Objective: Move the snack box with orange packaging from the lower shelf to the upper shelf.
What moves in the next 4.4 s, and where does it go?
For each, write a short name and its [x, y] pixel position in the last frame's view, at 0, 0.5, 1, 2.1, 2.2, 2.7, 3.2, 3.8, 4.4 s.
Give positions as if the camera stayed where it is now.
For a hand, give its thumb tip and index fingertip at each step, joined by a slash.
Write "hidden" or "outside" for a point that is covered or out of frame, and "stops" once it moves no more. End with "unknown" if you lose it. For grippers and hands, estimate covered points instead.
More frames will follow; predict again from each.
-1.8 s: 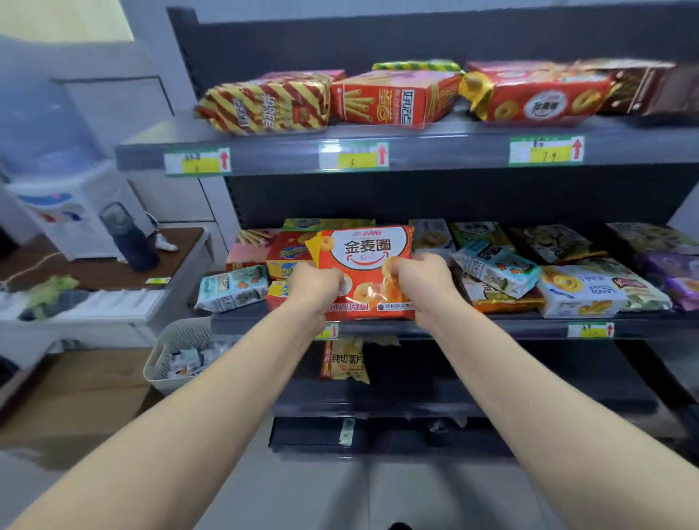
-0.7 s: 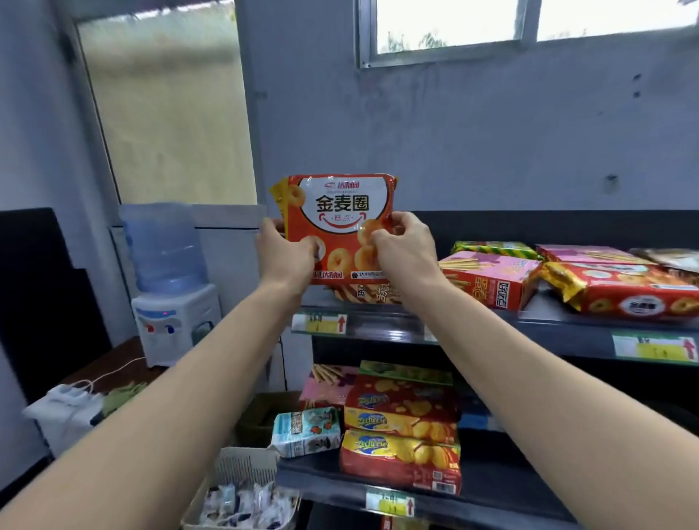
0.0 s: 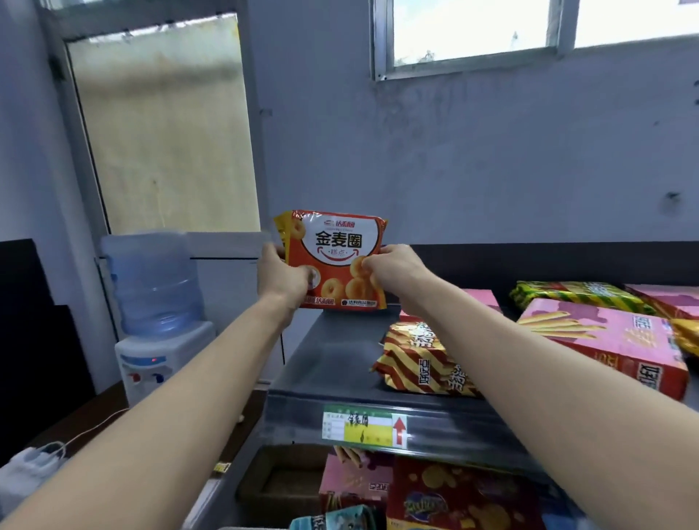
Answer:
orange ring-biscuit pack: [336, 260] [391, 281] [377, 278] [383, 265] stops
orange ring-biscuit pack: [688, 334] [688, 334] [688, 334] [688, 334] [688, 334] [688, 334] [688, 334] outside outside
left hand: [310, 263]/[293, 252] [358, 287]/[356, 279] [343, 285]/[345, 277] [448, 319]/[448, 309] [507, 349]/[506, 335] outside outside outside outside
right hand: [362, 261]/[360, 260] [415, 280]/[415, 281] [402, 277]/[398, 277] [472, 318]/[455, 306] [534, 355]/[503, 339] outside outside outside outside

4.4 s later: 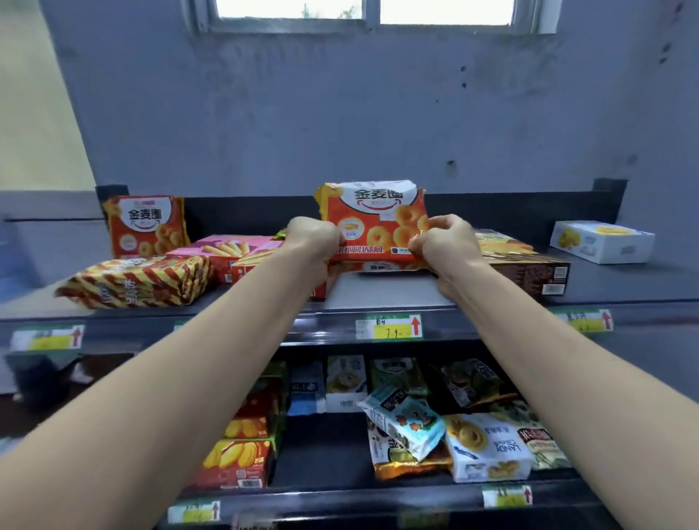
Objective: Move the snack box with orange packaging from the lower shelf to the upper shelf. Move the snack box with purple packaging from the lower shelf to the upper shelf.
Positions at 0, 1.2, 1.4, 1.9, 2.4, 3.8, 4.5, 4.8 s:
orange ring-biscuit pack: [374, 225] [128, 223] [150, 238] [145, 236] [132, 222] stops
left hand: [345, 238]/[344, 233] [48, 235]/[49, 224] [78, 247]/[81, 241] [86, 241]/[81, 236] [169, 196]/[177, 182] [544, 303]/[553, 296] [547, 388]/[552, 383] [613, 434]/[614, 427]
right hand: [410, 242]/[418, 222] [104, 225]/[116, 222] [136, 235]/[132, 234] [136, 236]/[135, 235] [187, 209]/[200, 211] [576, 297]/[572, 300] [612, 382]/[606, 386] [660, 422]/[665, 439]

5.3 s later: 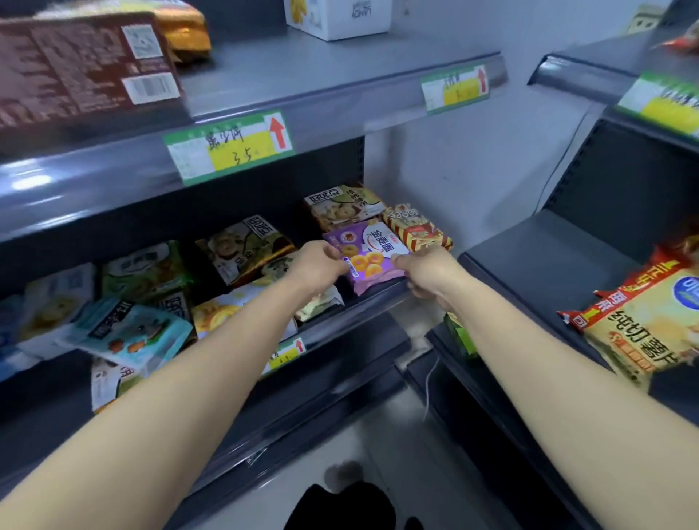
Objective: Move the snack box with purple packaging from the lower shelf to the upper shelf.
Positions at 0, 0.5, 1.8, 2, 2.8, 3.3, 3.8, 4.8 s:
purple ring-biscuit pack: [369, 255] [371, 257] [255, 317] [153, 362] hidden hidden hidden hidden
left hand: [349, 264]/[345, 261] [355, 242]/[349, 233] [192, 347]/[178, 342] [46, 424]/[42, 421] unknown
right hand: [386, 255]/[399, 260] [375, 255]/[381, 260] [262, 334]/[263, 326] [144, 398]/[144, 376] unknown

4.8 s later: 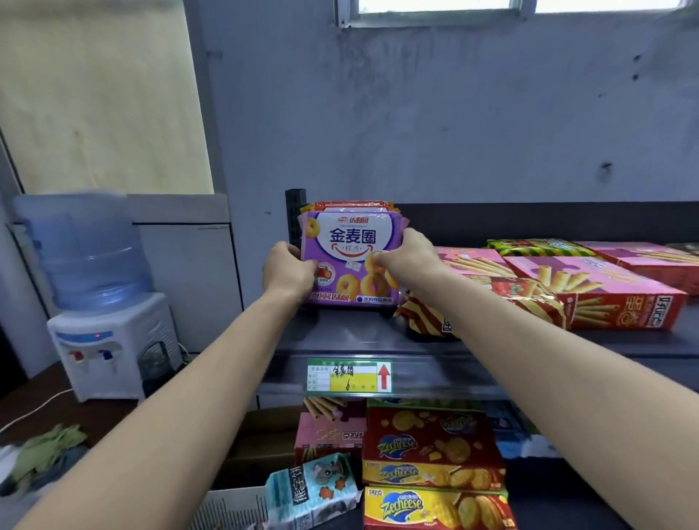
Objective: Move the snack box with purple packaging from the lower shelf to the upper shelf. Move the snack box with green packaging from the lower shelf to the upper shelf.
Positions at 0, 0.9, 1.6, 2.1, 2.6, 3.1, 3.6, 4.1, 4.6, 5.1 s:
purple ring-biscuit pack: [352, 258] [381, 236] stops
green ring-biscuit pack: [608, 415] [608, 415] [608, 415] [608, 415] [610, 415] [602, 414] [603, 412] [624, 394] [687, 467] [688, 467]
red and yellow striped biscuit bag: [486, 306] [502, 308] stops
left hand: [317, 253]/[299, 252] outside outside [669, 449]/[649, 439] [663, 438]/[639, 428] [626, 437]/[620, 444] [632, 421]/[621, 423] [645, 410]/[615, 412] outside/[683, 511] outside
right hand: [370, 252]/[382, 238] [668, 495]/[641, 474] outside outside [680, 435]/[680, 446] [654, 427]/[655, 438] [640, 417]/[635, 417] [675, 412]/[676, 409] outside outside

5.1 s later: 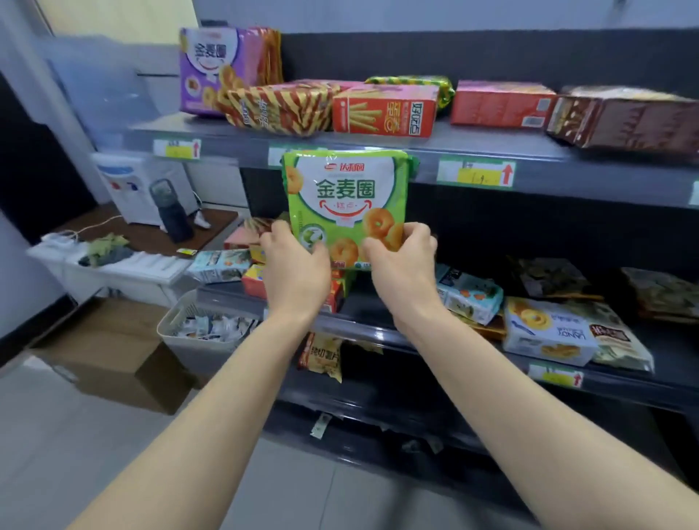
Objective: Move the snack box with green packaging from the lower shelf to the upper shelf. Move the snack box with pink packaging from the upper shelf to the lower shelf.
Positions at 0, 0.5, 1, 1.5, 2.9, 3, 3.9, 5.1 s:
green ring-biscuit pack: [347, 209] [159, 39] [175, 76] [199, 76] stops
pink egg-roll box: [333, 84] [333, 84] [333, 84] [333, 84] [333, 84] [333, 84] [329, 83] [380, 35]
left hand: [313, 236]/[296, 229] [123, 69]/[109, 62] [156, 95]/[146, 92] [182, 97]/[169, 91] [271, 54]/[272, 51] [280, 59]/[278, 55] [284, 65]/[280, 69] [301, 34]/[295, 19]
right hand: [368, 237]/[391, 227] [169, 75]/[205, 65] [182, 96]/[194, 97] [202, 97]/[221, 92] [299, 40]/[317, 46] [303, 42]/[318, 52] [331, 50]/[340, 57] [394, 62]/[398, 26]

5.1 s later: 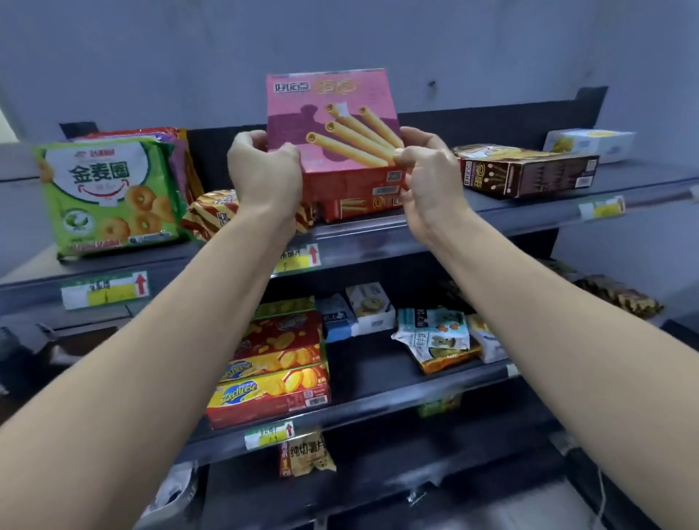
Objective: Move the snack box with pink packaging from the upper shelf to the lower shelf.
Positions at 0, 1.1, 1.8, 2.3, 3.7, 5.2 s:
pink egg-roll box: [336, 133] [522, 301] [484, 283] [496, 255] [449, 270] [445, 272]
left hand: [290, 146]/[277, 132] [574, 339]/[563, 328] [497, 298]/[494, 287] [511, 277]/[507, 260] [467, 286]/[456, 265] [474, 287]/[461, 272]
right hand: [395, 162]/[393, 134] [652, 349]/[619, 309] [549, 303]/[540, 281] [554, 253]/[539, 257] [503, 276]/[492, 263] [498, 277]/[496, 274]

